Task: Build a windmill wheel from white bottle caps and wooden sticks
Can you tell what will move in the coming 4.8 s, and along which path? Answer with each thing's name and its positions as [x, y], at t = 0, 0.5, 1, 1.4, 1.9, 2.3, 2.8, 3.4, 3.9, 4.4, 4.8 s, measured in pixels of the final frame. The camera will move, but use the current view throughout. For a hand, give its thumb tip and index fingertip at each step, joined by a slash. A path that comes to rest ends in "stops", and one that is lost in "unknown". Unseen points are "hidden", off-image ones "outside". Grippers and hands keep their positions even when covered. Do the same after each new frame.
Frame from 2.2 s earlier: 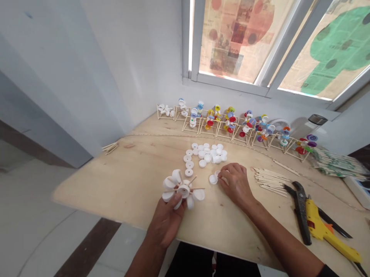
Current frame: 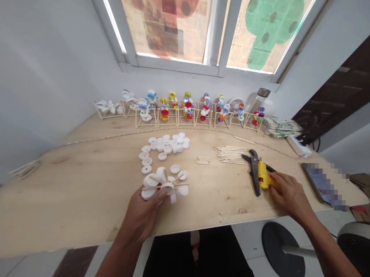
white bottle-cap windmill wheel: [166, 188] [160, 189] [156, 187] [150, 189] [149, 191] [151, 191] [150, 191] stops
yellow hot glue gun: [265, 176] [268, 178] [224, 188] [199, 198] [194, 199] [195, 197] [194, 198] [194, 198] [194, 197] [195, 195] [203, 190]
left hand: [168, 190]/[163, 183] [161, 189]/[158, 184] [158, 190]/[152, 184] [156, 192]/[145, 186] [158, 193]/[145, 187] [155, 196]/[144, 188] [154, 196]/[143, 188] [154, 195]/[143, 188] [154, 194]/[144, 187] [154, 195]/[145, 187] [151, 194]/[142, 187]
right hand: [273, 186]/[269, 175] [275, 186]/[271, 177] [218, 201]/[215, 192] [194, 212]/[191, 210] [189, 211]/[195, 216] [190, 210]/[194, 214] [190, 209]/[194, 214] [190, 207]/[195, 213] [190, 207]/[196, 214] [192, 205]/[198, 212] [199, 201]/[202, 204]

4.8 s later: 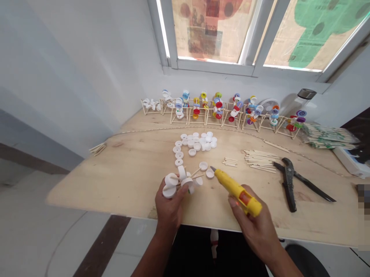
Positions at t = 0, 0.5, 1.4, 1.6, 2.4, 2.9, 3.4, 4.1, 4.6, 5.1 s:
white bottle-cap windmill wheel: [184, 182] [183, 181] [185, 181] [192, 185] [204, 199] [191, 190] [189, 185] [199, 188] stops
yellow hot glue gun: [238, 192] [282, 195] [304, 190] stops
white bottle cap: [210, 173] [210, 173] [210, 173] [210, 173] [210, 173] [210, 173] [211, 173] [221, 179] [217, 183] [216, 184]
left hand: [187, 185]/[178, 177] [186, 183]/[178, 178] [187, 185]/[182, 179] [192, 189]/[189, 183] [204, 208]/[201, 192] [193, 197]/[190, 186] [192, 190]/[188, 182] [203, 195]/[199, 187] stops
right hand: [233, 202]/[235, 205] [278, 201]/[276, 190] [300, 199]/[298, 184] [258, 203]/[254, 184] [210, 205]/[208, 194] [221, 176]/[218, 171] [213, 177]/[212, 173] [223, 187]/[217, 174] [219, 189]/[211, 177] [219, 191]/[210, 177]

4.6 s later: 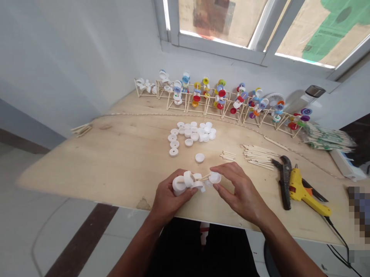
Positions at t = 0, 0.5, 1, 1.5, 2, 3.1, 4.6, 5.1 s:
white bottle-cap windmill wheel: [194, 182] [194, 182] [202, 189] [203, 191] [202, 192] [181, 177] [189, 174] [188, 176]
yellow hot glue gun: [301, 191] [301, 191] [301, 191] [301, 191] [301, 191] [301, 191] [296, 194] [233, 204]
white bottle cap: [215, 178] [214, 179] [219, 183] [220, 185] [220, 185] [198, 167] [206, 164] [201, 163]
left hand: [196, 189]/[193, 180] [196, 188]/[192, 180] [200, 196]/[200, 184] [201, 197]/[203, 186] [201, 197]/[202, 186] [180, 185]/[177, 172] [191, 181]/[185, 173] [185, 182]/[183, 174]
right hand: [216, 184]/[208, 171] [216, 187]/[208, 171] [223, 185]/[218, 179] [221, 185]/[218, 185] [221, 186]/[218, 186] [201, 163]/[198, 159] [288, 208]/[289, 193] [225, 210]/[224, 211]

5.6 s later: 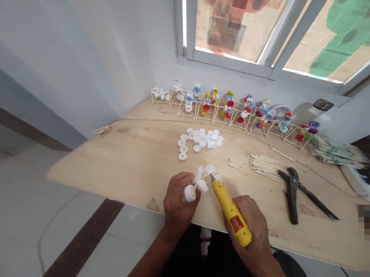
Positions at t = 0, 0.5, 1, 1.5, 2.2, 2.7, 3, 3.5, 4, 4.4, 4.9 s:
yellow hot glue gun: [231, 211] [231, 210] [230, 211] [231, 210] [233, 213] [237, 213] [296, 231] [326, 208] [310, 200] [311, 205] [312, 208]
right hand: [230, 214]/[228, 215] [231, 213]/[230, 215] [231, 213]/[230, 215] [232, 212]/[231, 215] [233, 215]/[232, 219] [237, 217]/[234, 214] [268, 224]/[267, 210] [317, 209]/[322, 204] [315, 210]/[316, 202] [306, 213]/[308, 196] [217, 185]/[216, 177]

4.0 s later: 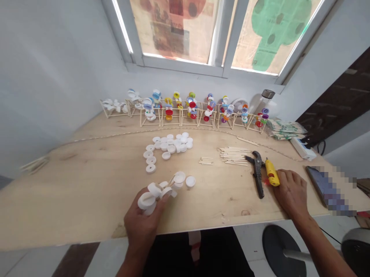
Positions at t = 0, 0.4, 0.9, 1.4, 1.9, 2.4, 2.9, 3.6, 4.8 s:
white bottle-cap windmill wheel: [162, 192] [163, 189] [162, 187] [163, 189] [170, 193] [173, 193] [175, 191] [175, 196] [184, 205]
white bottle cap: [190, 182] [190, 182] [190, 180] [190, 177] [186, 187] [189, 188] [192, 186] [193, 187] [200, 193]
left hand: [166, 194]/[159, 187] [166, 193]/[159, 187] [163, 192]/[158, 186] [165, 194]/[163, 187] [172, 197]/[172, 191] [175, 198]/[174, 191] [179, 197]/[176, 190] [175, 199]/[175, 190] [176, 208]/[184, 199]
right hand: [276, 180]/[276, 174] [268, 185]/[268, 171] [190, 186]/[188, 178] [193, 185]/[184, 171] [190, 193]/[182, 182] [191, 198]/[183, 182] [197, 195]/[192, 177] [200, 189]/[198, 183] [200, 194]/[198, 194]

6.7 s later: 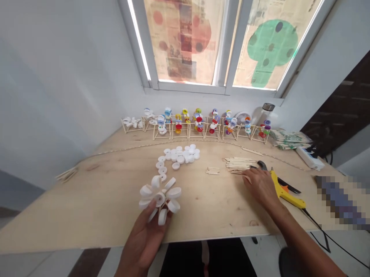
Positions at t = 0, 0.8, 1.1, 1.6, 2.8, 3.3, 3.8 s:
white bottle-cap windmill wheel: [160, 199] [162, 196] [160, 196] [160, 196] [175, 200] [174, 207] [172, 210]
thin wooden stick: hidden [238, 175] [221, 185] [173, 203] [175, 196] [172, 201] [171, 203]
left hand: [157, 203]/[158, 195] [157, 198]/[158, 194] [157, 197]/[157, 194] [162, 200]/[158, 197] [155, 224]/[153, 201] [164, 206]/[159, 203] [164, 208]/[165, 207]
right hand: [245, 177]/[242, 178] [244, 174]/[245, 177] [228, 189]/[230, 191] [185, 207]/[184, 213] [181, 201]/[181, 204] stops

